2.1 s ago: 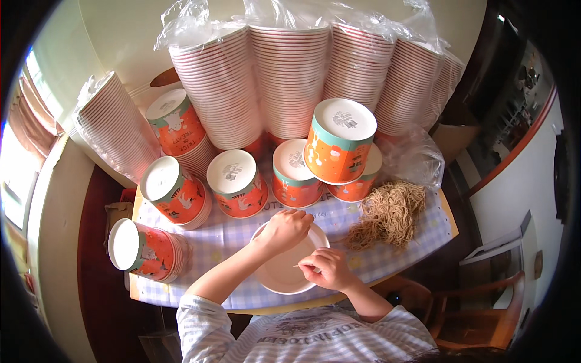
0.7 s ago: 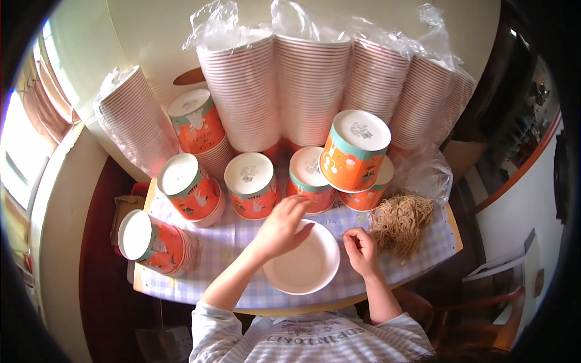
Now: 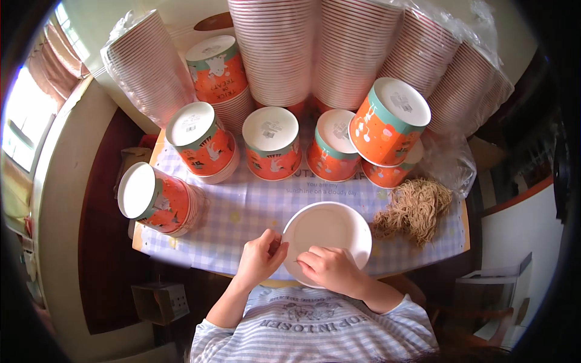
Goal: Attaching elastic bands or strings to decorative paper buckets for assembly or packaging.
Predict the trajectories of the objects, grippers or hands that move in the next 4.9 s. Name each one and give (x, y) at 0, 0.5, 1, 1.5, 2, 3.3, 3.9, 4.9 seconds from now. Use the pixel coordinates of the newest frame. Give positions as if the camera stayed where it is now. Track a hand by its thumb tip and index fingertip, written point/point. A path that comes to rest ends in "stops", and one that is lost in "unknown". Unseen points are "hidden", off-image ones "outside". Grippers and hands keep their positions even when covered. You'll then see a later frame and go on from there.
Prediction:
paper bucket with white interior: (327, 243) (328, 247) (329, 245) (335, 232) (331, 227) stops
piece of tan twine: (297, 261) (291, 265) (292, 257) (292, 249) (291, 244) (298, 242) (294, 239) (290, 238)
left hand: (286, 244)/(278, 243) (288, 251)/(281, 248) (290, 251)/(283, 247) (288, 253)/(291, 242) (288, 247)/(289, 241) (294, 243)/(295, 237) (289, 241)/(288, 239) (287, 241)/(284, 239)
right hand: (303, 263)/(305, 262) (299, 268)/(299, 265) (295, 265)/(302, 266) (302, 251)/(304, 248) (300, 242)/(299, 240) (307, 244)/(305, 240) (298, 243)/(298, 240) (294, 245)/(296, 238)

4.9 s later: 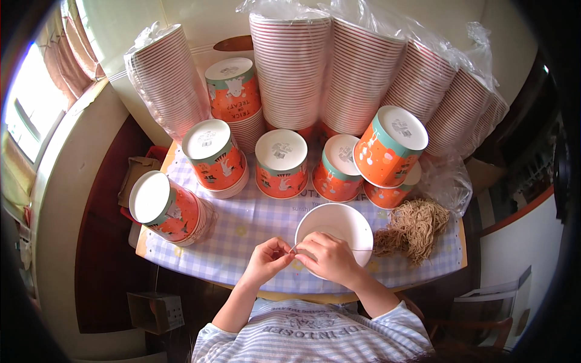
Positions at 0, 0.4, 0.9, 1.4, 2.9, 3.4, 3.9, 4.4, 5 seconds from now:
piece of tan twine: (296, 251) (300, 251) (305, 253) (309, 249) (300, 255) stops
left hand: (293, 254)/(290, 252) (293, 253)/(292, 249) (296, 247)/(297, 240) (306, 253)/(305, 247) (298, 247)/(292, 245) (290, 259)/(287, 256) (292, 257)/(294, 251) stops
right hand: (300, 257)/(302, 251) (307, 254)/(306, 249) (314, 255)/(313, 247) (316, 249)/(316, 244) (302, 255)/(307, 247) (303, 253)/(311, 245) (302, 253)/(310, 246) stops

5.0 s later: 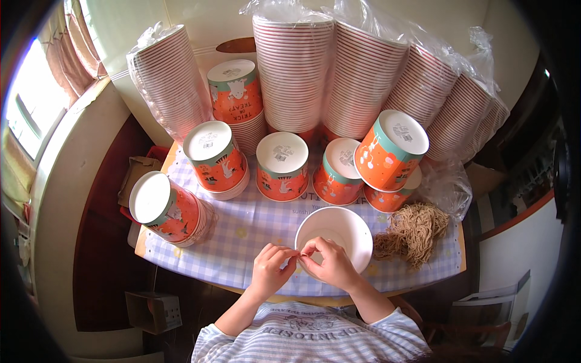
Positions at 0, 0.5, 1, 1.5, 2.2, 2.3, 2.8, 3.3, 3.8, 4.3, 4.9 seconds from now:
right hand: (302, 258)/(308, 252) (303, 256)/(308, 251) (306, 262)/(307, 253) (301, 265)/(298, 260) (304, 259)/(305, 255) (304, 258)/(305, 254) unknown

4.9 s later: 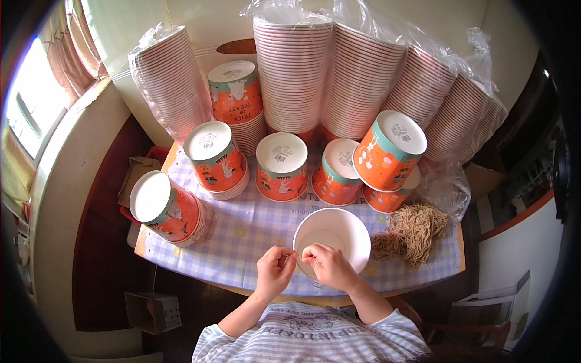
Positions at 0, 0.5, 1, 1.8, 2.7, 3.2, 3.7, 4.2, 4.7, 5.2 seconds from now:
paper bucket with white interior: (332, 244) (329, 244) (324, 247) (325, 248) (325, 247) (324, 246) (297, 231) (328, 235) stops
piece of tan twine: (300, 257) (294, 268) (294, 278) (296, 279) (298, 277) (331, 291) (382, 284) (375, 251) (341, 281) (312, 297)
left hand: (295, 256)/(293, 254) (285, 260)/(284, 256) (289, 285)/(289, 283) (292, 279)/(295, 280) (292, 270)/(290, 271) (275, 244)/(290, 231) (304, 270)/(311, 264) (339, 263)/(344, 255) (315, 274)/(319, 267) (296, 285)/(306, 281)
right hand: (307, 257)/(308, 257) (301, 281)/(306, 275) (291, 297)/(292, 294) (294, 305)/(291, 303) (297, 308)/(296, 307) (359, 316)/(355, 315) (441, 314)/(425, 322) (399, 247)/(378, 241) (327, 299)/(309, 288) (280, 307)/(266, 302)

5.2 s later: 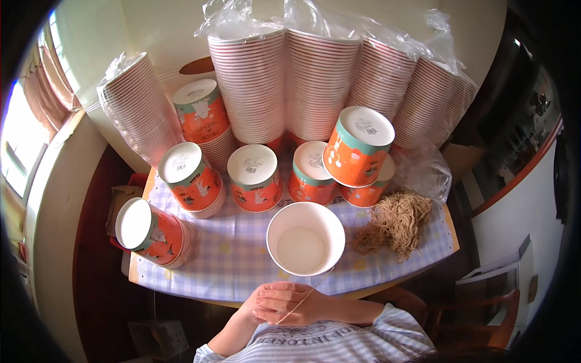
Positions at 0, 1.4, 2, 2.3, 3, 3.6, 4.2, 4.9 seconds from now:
piece of tan twine: (301, 300) (285, 238) (285, 239) (286, 238) (279, 226) (278, 222) (273, 225) (263, 228)
left hand: (284, 291)/(294, 286) (262, 236)/(263, 239) (265, 235)/(268, 236) (262, 242)/(265, 239) (265, 227)/(270, 229) (272, 238)/(272, 234) (261, 225)/(264, 226) (259, 231)/(259, 230)
right hand: (271, 314)/(256, 311) (277, 237)/(278, 230) (276, 239)/(276, 234) (277, 236)/(277, 234) (279, 240)/(279, 237) (276, 236)/(276, 234) (277, 230)/(273, 224) (269, 231)/(264, 225)

